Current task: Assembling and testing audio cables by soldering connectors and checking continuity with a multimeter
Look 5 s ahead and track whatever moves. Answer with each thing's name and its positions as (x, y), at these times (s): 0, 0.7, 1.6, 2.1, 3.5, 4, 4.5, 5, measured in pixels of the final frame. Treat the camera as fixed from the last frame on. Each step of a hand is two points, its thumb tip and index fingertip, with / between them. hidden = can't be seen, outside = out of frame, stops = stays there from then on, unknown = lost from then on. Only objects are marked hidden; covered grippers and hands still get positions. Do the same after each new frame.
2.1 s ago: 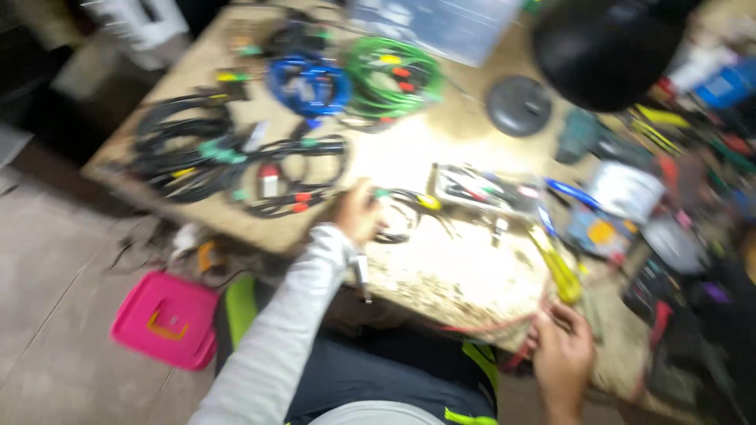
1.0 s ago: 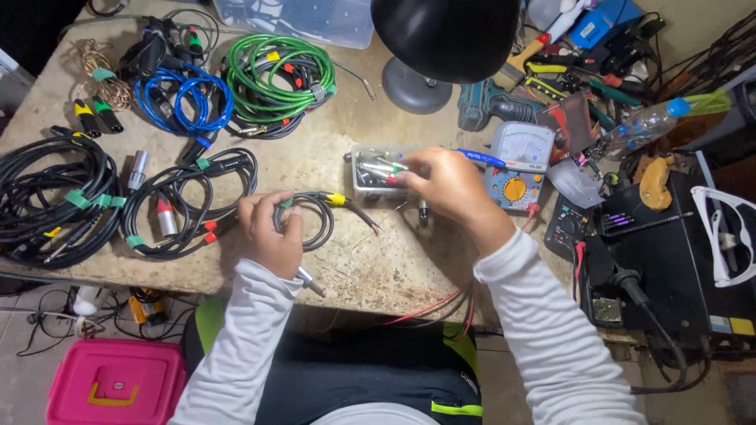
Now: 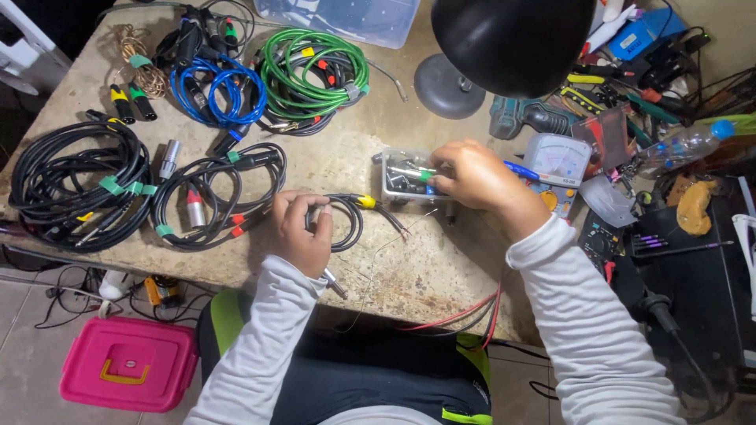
short coiled black audio cable with green tie: (335, 220) (338, 221) (339, 240) (336, 244) (339, 238) (330, 235) (334, 233) (337, 238)
small clear plastic box of connectors: (416, 177) (423, 179) (432, 178) stops
yellow and black connector boot: (369, 202) (368, 201) (363, 212) (374, 220) (353, 209) (348, 206) (350, 202) (401, 219)
left hand: (325, 207)/(325, 204) (324, 212)/(324, 198) (351, 206)/(352, 198) (362, 214)/(362, 209) (362, 217)/(361, 198) (351, 208)/(355, 194) (355, 210)/(356, 192) (339, 211)/(335, 189)
right hand: (436, 179)/(433, 169) (437, 208)/(433, 151) (364, 223)/(365, 197) (365, 227)/(368, 216) (358, 215)/(362, 203) (359, 208)/(362, 199) (437, 229)/(438, 217) (344, 214)/(355, 202)

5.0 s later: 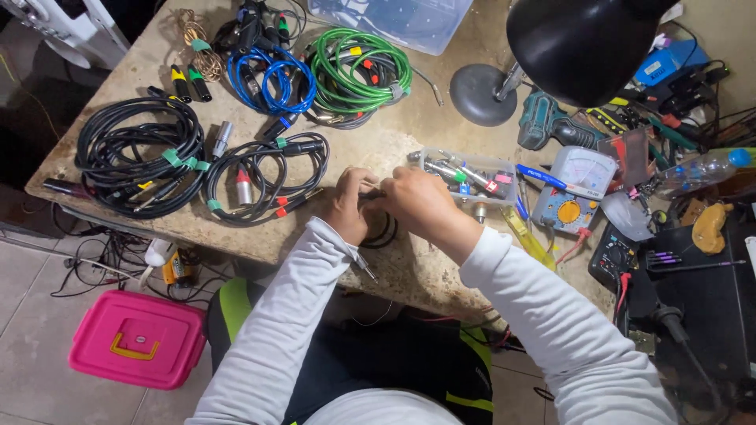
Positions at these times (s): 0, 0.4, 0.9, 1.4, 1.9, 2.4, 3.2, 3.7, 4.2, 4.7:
short coiled black audio cable with green tie: (382, 224) (378, 225) (384, 208) stops
small clear plastic box of connectors: (468, 178) (468, 178) (468, 178) (468, 177) (462, 132) stops
yellow and black connector boot: (436, 214) (476, 231) (528, 252) (475, 211) (460, 174) (456, 190) (471, 179) (474, 176) (465, 183) (417, 181)
black cylindrical XLR connector shell: hidden hidden hidden (402, 142) (387, 165) (413, 200) (426, 188) (431, 186) (435, 186) (439, 185)
left hand: (377, 202)/(376, 180) (381, 201)/(376, 186) (387, 175)/(396, 163) (402, 149)/(405, 135) (388, 174)/(391, 159) (415, 205)/(416, 193) (426, 200)/(425, 184) (433, 202)/(428, 174) (454, 174)/(453, 163) (406, 172)/(411, 162)
right hand: (383, 204)/(394, 194) (426, 219)/(443, 221) (529, 236)/(515, 241) (465, 202)/(468, 181) (456, 153)/(459, 152) (443, 193)/(448, 181) (463, 187)/(467, 168) (465, 188)/(473, 168) (466, 196)/(469, 170) (510, 158)/(505, 144)

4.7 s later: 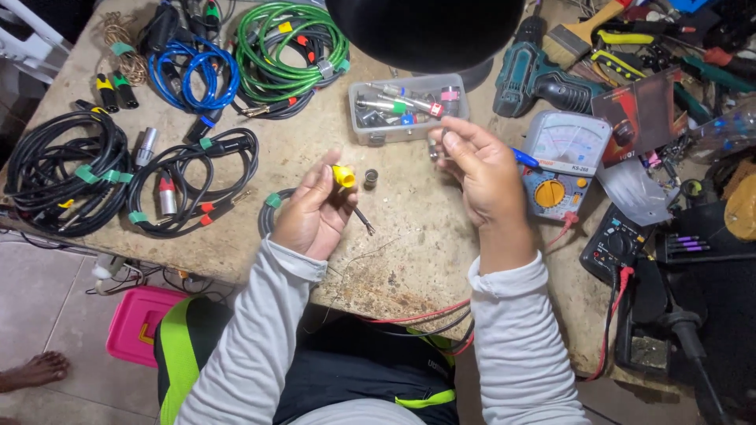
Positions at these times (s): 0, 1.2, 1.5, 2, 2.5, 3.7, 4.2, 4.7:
yellow and black connector boot: (344, 176) (365, 201) (341, 192) (340, 195) (339, 198) hidden hidden (371, 163)
black cylindrical XLR connector shell: (371, 178) (371, 178) (371, 178) (371, 177) (359, 180) (384, 169) hidden hidden
small dark plastic connector insert: (436, 150) (381, 186) (420, 156) (420, 153) (419, 152) (444, 160) (442, 156) (428, 160)
left hand: (325, 168)/(337, 154) (359, 207)/(355, 190) (347, 177)/(345, 165) (383, 184)/(378, 164) (375, 184)/(370, 164) (395, 173)/(380, 151) (422, 128)/(415, 124) (414, 152)/(411, 142)
right hand: (445, 140)/(445, 121) (386, 185)/(389, 168) (431, 149)/(431, 138) (433, 146)/(433, 137) (431, 150)/(429, 136) (425, 161)/(439, 167) (433, 163)/(440, 170) (406, 161)/(411, 144)

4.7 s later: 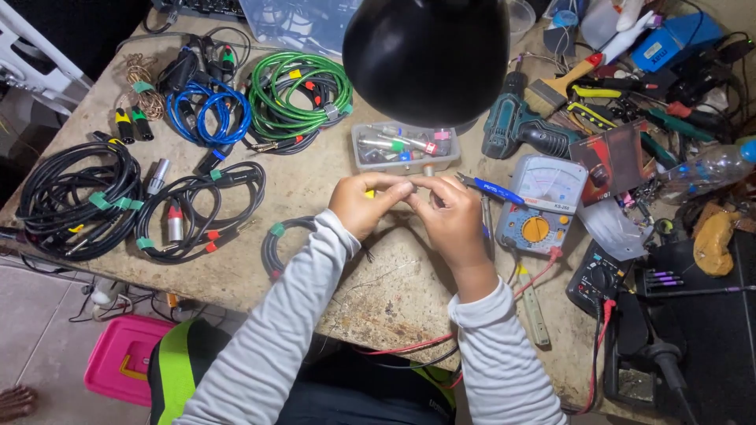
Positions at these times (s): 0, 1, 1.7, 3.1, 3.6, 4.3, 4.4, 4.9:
yellow and black connector boot: (370, 194) (343, 217) (341, 218) (342, 220) (337, 214) (330, 216) (337, 217) (348, 206)
small dark plastic connector insert: (422, 192) (390, 198) (386, 200) (372, 202) (375, 203) (366, 203) (370, 203) (389, 193)
left hand: (410, 184)/(407, 175) (371, 196)/(374, 191) (373, 196)/(373, 188) (373, 205)/(354, 192) (365, 194)/(351, 195) (357, 200)/(340, 192) (367, 200)/(349, 195) (376, 181)/(378, 194)
right hand: (403, 193)/(408, 177) (394, 205)/(401, 184) (389, 210)/(394, 189) (380, 212)/(381, 194) (381, 216)/(382, 193) (371, 224)/(382, 187) (371, 216)/(377, 196) (394, 200)/(395, 189)

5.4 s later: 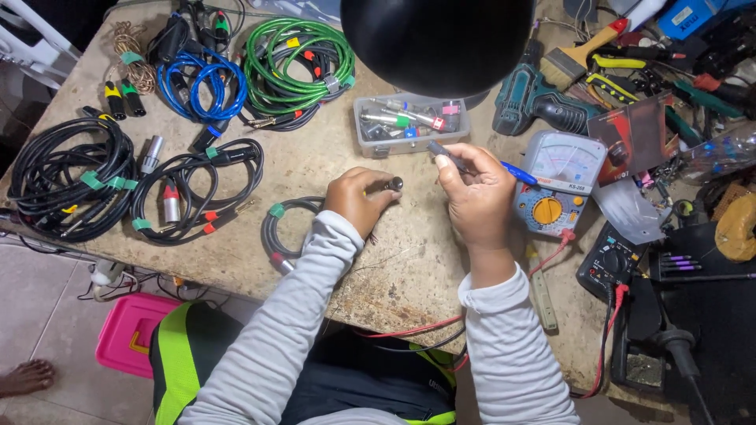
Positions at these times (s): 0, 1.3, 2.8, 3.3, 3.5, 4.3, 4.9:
yellow and black connector boot: hidden (371, 181) hidden (358, 186) (353, 193) (362, 186) (366, 182)
black cylindrical XLR connector shell: (390, 184) (385, 171) (365, 165) (375, 180) (376, 186) (306, 191) (313, 196)
small dark plastic connector insert: (441, 152) (404, 176) (388, 177) (364, 181) (355, 183) (323, 190) (335, 192)
left hand: (396, 194)/(393, 175) (386, 171)/(381, 169) (382, 170)/(362, 146) (394, 183)/(367, 162) (397, 193)/(371, 173) (297, 185)/(295, 185) (315, 191)/(304, 191)
right hand: (441, 159)/(446, 147) (413, 180)/(413, 176) (391, 184)/(393, 166) (390, 186)/(391, 176) (397, 189)/(399, 179) (354, 196)/(357, 182) (365, 191)/(369, 171)

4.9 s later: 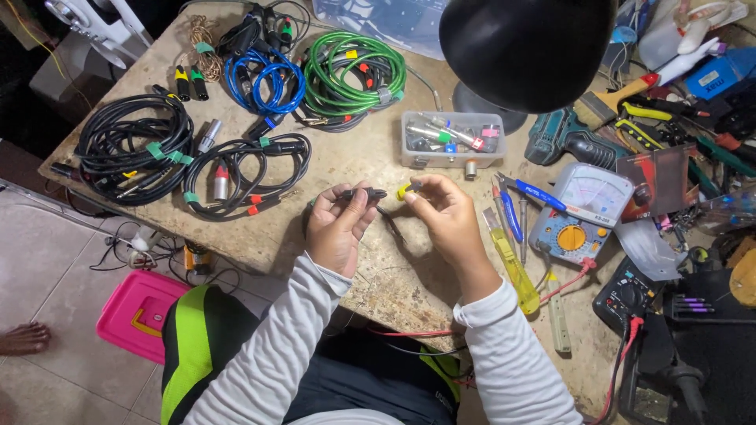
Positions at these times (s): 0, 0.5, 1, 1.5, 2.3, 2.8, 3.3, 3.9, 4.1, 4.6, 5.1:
short coiled black audio cable with green tie: (310, 215) (310, 215) (310, 215) (310, 215) (310, 215) (310, 215) (310, 215) (310, 215) (310, 215) (310, 215) (328, 220)
yellow and black connector boot: (408, 189) (400, 195) (392, 208) (387, 215) (398, 230) (389, 223) (389, 226) (390, 230) (401, 218) (428, 188) (428, 188)
black cylindrical XLR connector shell: (358, 195) (358, 195) (371, 202) (370, 209) (388, 225) (381, 226) (389, 234) (380, 231) (412, 201) stops
left hand: (360, 190)/(348, 189) (365, 192)/(348, 189) (380, 204)/(360, 193) (377, 215)/(358, 202) (385, 237)/(368, 221) (371, 234)/(353, 221) (375, 237)/(356, 224) (389, 237)/(360, 214) (309, 242)/(270, 209) (263, 313)/(253, 310) (403, 210)/(411, 198)
right hand: (405, 197)/(411, 179) (402, 205)/(410, 187) (399, 206)/(393, 207) (397, 217)/(393, 219) (403, 218)/(386, 222) (406, 234)/(394, 223) (410, 233)/(395, 240) (399, 226)/(388, 238) (427, 201)/(426, 220) (401, 242)/(412, 234) (401, 203)/(410, 201)

